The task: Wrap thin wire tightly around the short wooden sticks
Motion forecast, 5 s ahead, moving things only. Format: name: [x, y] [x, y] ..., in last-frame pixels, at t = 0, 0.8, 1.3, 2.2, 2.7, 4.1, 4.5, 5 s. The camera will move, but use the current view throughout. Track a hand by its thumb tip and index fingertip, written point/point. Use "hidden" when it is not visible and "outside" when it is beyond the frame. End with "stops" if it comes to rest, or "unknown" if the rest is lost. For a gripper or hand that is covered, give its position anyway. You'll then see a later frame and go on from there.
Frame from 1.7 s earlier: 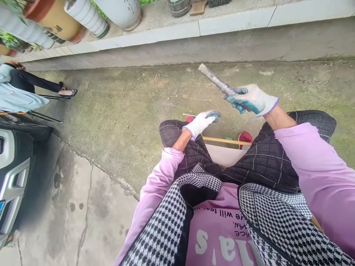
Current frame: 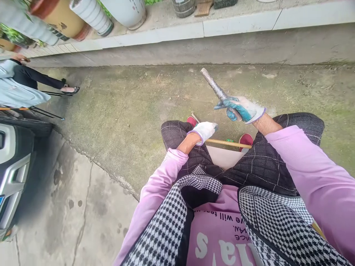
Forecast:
short wooden stick wrapped in silver wire: [221, 94] [237, 76] [227, 78] [225, 111] [220, 104] [220, 112] [215, 107] [225, 106]
thin wooden stick: [196, 119] [197, 117] hidden hidden hidden [204, 127] stops
left hand: [214, 129]/[214, 130] [225, 120]/[226, 109] [222, 111]/[221, 107] [217, 119]/[216, 121] [221, 121]/[222, 122] [216, 120]/[218, 113] [214, 112]/[210, 111] [214, 115]/[215, 116]
right hand: [218, 102]/[220, 104] [229, 86]/[231, 90] [220, 87]/[222, 92] [229, 120]/[233, 120] [217, 114]/[227, 113] [221, 120]/[225, 123] [218, 117]/[221, 115] [231, 118]/[232, 118]

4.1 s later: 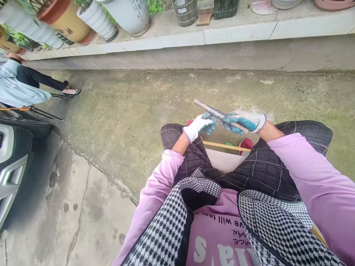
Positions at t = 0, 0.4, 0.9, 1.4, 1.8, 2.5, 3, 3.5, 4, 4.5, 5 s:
short wooden stick wrapped in silver wire: [220, 115] [215, 111] [225, 110] [224, 108] [224, 136] [219, 103] [228, 128] [222, 99] [253, 69] [219, 104] [225, 94]
thin wooden stick: [204, 130] [205, 131] [206, 131] [206, 132] [207, 133] [204, 135] [205, 135] [208, 133] [212, 123] [208, 109] [209, 109]
left hand: [216, 124]/[218, 117] [213, 116]/[210, 115] [214, 118]/[214, 120] [220, 123]/[222, 123] [215, 123]/[214, 122] [217, 118]/[215, 118] [214, 126]/[216, 125] [218, 120]/[217, 122] [208, 98]/[209, 101] [220, 125]/[222, 121] [223, 110]/[222, 116]
right hand: [221, 124]/[225, 126] [218, 120]/[221, 118] [230, 122]/[231, 121] [227, 114]/[229, 116] [231, 140]/[237, 137] [224, 115]/[227, 115] [236, 130]/[239, 129] [223, 107]/[229, 107] [252, 93]/[250, 94] [223, 114]/[228, 115] [223, 104]/[225, 104]

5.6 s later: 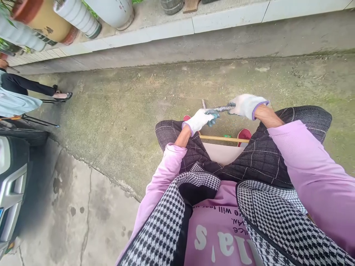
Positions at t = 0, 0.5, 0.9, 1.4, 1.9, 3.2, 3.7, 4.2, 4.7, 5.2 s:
short wooden stick wrapped in silver wire: [223, 109] [217, 120] [223, 111] [220, 116] [227, 108] [230, 105] [224, 120] [225, 98] [225, 115] [227, 104]
thin wooden stick: [204, 105] [206, 103] [207, 103] [208, 103] [214, 110] [213, 122] [205, 121] [207, 123] [209, 124] [206, 127]
left hand: [218, 117]/[217, 117] [214, 114]/[213, 114] [212, 116]/[215, 114] [213, 114]/[214, 114] [215, 116]/[220, 114] [217, 117]/[219, 116] [212, 110]/[211, 114] [218, 117]/[220, 115] [210, 112]/[210, 113] [214, 117]/[218, 114]
right hand: [228, 115]/[233, 110] [225, 126]/[227, 122] [229, 116]/[232, 113] [227, 123]/[229, 118] [234, 113]/[236, 110] [236, 111]/[239, 109] [232, 126]/[234, 121] [229, 108]/[232, 105] [231, 123]/[235, 118] [233, 113]/[235, 109]

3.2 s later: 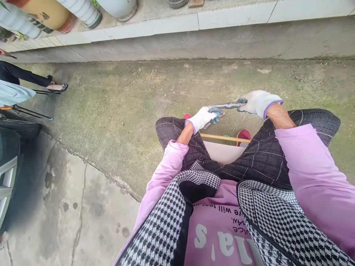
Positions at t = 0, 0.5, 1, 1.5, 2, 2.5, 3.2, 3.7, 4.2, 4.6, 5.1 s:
short wooden stick wrapped in silver wire: [232, 105] [226, 119] [227, 98] [227, 114] [229, 104] [225, 119] [225, 100] [227, 116] [224, 104] [228, 118] [223, 100]
thin wooden stick: [214, 121] [206, 120] [208, 122] [210, 123] [207, 126] [210, 119] [218, 120] [216, 114] stops
left hand: [218, 116]/[221, 115] [214, 109]/[212, 113] [219, 116]/[221, 114] [212, 111]/[211, 111] [215, 116]/[219, 113] [214, 112]/[212, 112] [219, 111]/[218, 111] [212, 114]/[213, 113] [211, 106]/[213, 108] [211, 114]/[212, 112] [213, 106]/[214, 101]
right hand: [238, 111]/[240, 109] [234, 125]/[236, 121] [231, 108]/[234, 104] [233, 122]/[236, 118] [234, 112]/[237, 109] [233, 125]/[237, 120] [228, 111]/[230, 106] [235, 120]/[238, 118] [229, 113]/[230, 109] [234, 122]/[238, 119] [227, 109]/[231, 107]

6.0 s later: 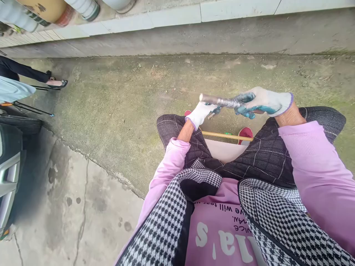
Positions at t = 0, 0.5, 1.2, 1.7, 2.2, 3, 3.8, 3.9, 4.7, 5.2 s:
short wooden stick wrapped in silver wire: [230, 103] [231, 97] [229, 116] [231, 90] [230, 108] [226, 95] [228, 97] [228, 92] [227, 119] [229, 93]
thin wooden stick: [213, 115] [222, 106] [218, 106] [219, 100] [214, 108] [215, 103] [209, 99] [206, 99] [202, 99] [198, 106]
left hand: [220, 107]/[218, 105] [222, 110]/[220, 108] [216, 109]/[214, 107] [221, 104]/[219, 103] [216, 108]/[216, 108] [222, 109]/[221, 108] [224, 108]/[220, 105] [224, 105]/[219, 103] [217, 108]/[215, 108] [220, 114]/[224, 113]
right hand: [232, 113]/[232, 108] [234, 108]/[233, 105] [233, 123]/[229, 118] [231, 102]/[232, 96] [231, 116]/[229, 111] [225, 107]/[225, 101] [229, 107]/[230, 103] [226, 103]/[228, 98] [235, 123]/[234, 122] [229, 104]/[230, 99]

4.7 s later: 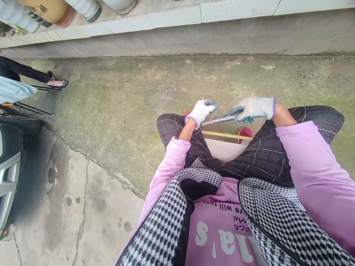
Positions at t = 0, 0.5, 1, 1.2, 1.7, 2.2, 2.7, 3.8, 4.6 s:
short wooden stick wrapped in silver wire: [227, 118] [229, 93] [228, 118] [231, 107] [229, 111] [231, 103] [227, 116] [230, 113] [228, 119]
thin wooden stick: [202, 99] [198, 105] [194, 104] [194, 107] [192, 108] [192, 111] [190, 110] [192, 112] [209, 117]
left hand: [217, 107]/[215, 108] [220, 113]/[224, 113] [212, 106]/[215, 109] [219, 111]/[221, 110] [214, 111]/[217, 111] [222, 117]/[225, 115] [218, 112]/[216, 112] [219, 113]/[220, 113] [217, 108]/[216, 110]
right hand: [235, 123]/[234, 121] [229, 104]/[230, 98] [233, 123]/[233, 121] [238, 112]/[237, 111] [233, 120]/[232, 114] [237, 109]/[237, 108] [232, 123]/[233, 119] [239, 115]/[239, 116] [234, 124]/[234, 122]

